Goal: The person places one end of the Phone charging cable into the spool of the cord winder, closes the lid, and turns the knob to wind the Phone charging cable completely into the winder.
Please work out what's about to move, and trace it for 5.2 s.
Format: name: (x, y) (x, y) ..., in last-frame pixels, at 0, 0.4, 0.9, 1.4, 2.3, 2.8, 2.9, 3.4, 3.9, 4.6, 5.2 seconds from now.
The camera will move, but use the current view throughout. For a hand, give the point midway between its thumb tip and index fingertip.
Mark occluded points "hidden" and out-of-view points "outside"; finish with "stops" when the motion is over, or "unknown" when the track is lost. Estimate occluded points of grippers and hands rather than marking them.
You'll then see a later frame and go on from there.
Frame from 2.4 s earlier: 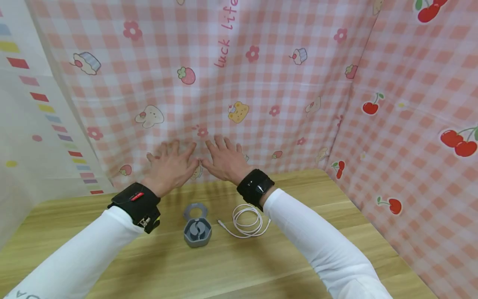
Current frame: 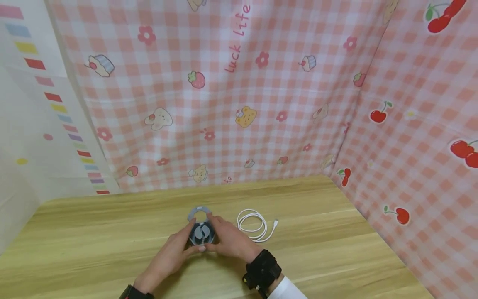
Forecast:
gray hexagonal cord winder: (202, 233) (202, 233) (204, 229) (206, 234) (214, 240) (213, 244) (212, 245) (215, 255) (220, 269) (218, 259) (215, 249)
left hand: (201, 227) (200, 230) (203, 226) (203, 231) (202, 227) (207, 231) (207, 232) (210, 241) (216, 248) (212, 242) (204, 235)
right hand: (206, 226) (206, 231) (208, 226) (210, 231) (218, 236) (216, 240) (216, 241) (226, 239) (222, 259) (221, 252) (215, 246)

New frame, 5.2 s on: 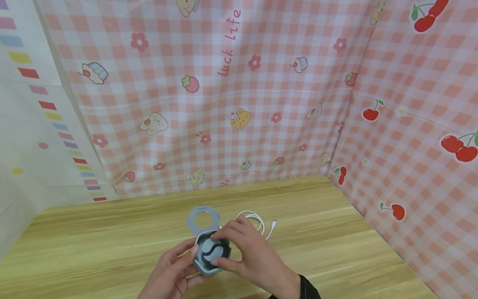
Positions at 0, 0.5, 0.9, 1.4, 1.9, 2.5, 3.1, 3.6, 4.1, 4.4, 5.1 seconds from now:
gray hexagonal cord winder: (211, 250) (208, 246) (211, 252) (211, 252) (203, 244) (202, 244) (201, 234) (191, 227) (191, 238) (188, 244) (190, 252)
right hand: (212, 247) (211, 240) (209, 246) (208, 249) (211, 235) (208, 240) (208, 232) (197, 225) (195, 234) (191, 243) (194, 252)

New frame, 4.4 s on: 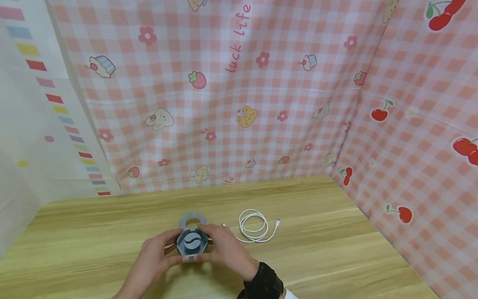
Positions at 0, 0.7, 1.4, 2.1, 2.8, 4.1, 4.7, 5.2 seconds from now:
gray hexagonal cord winder: (192, 242) (194, 248) (192, 249) (214, 259) stops
white phone charging cable: (253, 226) (253, 226) (253, 226) (253, 226) (262, 229) (272, 241) (291, 264) (288, 261)
left hand: (188, 240) (193, 250) (191, 249) (228, 234) (242, 240) (247, 229) (252, 224) (242, 224)
right hand: (195, 240) (198, 249) (198, 249) (230, 238) (252, 239) (255, 224) (249, 228) (242, 219)

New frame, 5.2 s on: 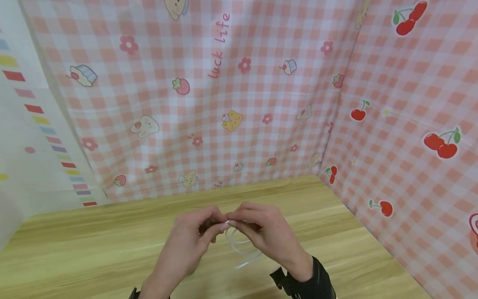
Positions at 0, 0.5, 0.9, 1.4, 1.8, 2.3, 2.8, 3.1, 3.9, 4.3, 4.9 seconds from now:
white phone charging cable: (239, 241) (238, 240) (237, 239) (247, 229) (251, 225) (243, 219) (241, 218) (236, 224) (217, 236) (220, 233) (227, 227)
left hand: (227, 224) (227, 223) (223, 226) (193, 222) (179, 221) (164, 223) (159, 227) (192, 231) (204, 238) (180, 237) (147, 235)
right hand: (227, 219) (225, 220) (228, 224) (239, 220) (246, 217) (242, 218) (242, 218) (236, 224) (219, 238) (225, 235) (245, 226)

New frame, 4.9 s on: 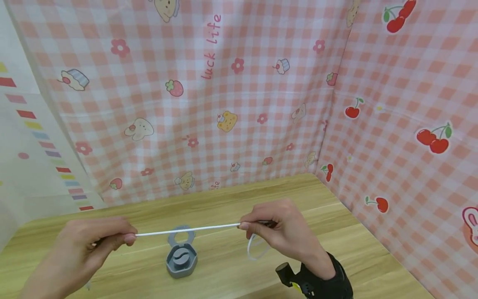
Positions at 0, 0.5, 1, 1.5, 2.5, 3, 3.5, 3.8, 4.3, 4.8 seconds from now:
white phone charging cable: (220, 227) (224, 224) (223, 229) (227, 265) (206, 240) (194, 237) (191, 232) (199, 259) (206, 250) (201, 224)
left hand: (141, 237) (120, 239) (170, 240) (204, 249) (154, 244) (117, 242) unknown
right hand: (239, 225) (253, 220) (242, 227) (211, 245) (227, 239) (241, 235) (255, 228) (249, 231) (241, 223) (253, 216)

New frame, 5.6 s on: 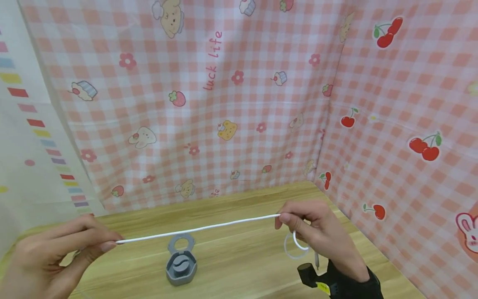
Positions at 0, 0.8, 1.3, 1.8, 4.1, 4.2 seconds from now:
white phone charging cable: (205, 228) (192, 228) (196, 222) (218, 253) (174, 243) (174, 242)
left hand: (121, 238) (94, 232) (114, 235) (187, 259) (83, 247) (76, 247)
right hand: (277, 220) (280, 217) (276, 210) (255, 224) (268, 245) (272, 243)

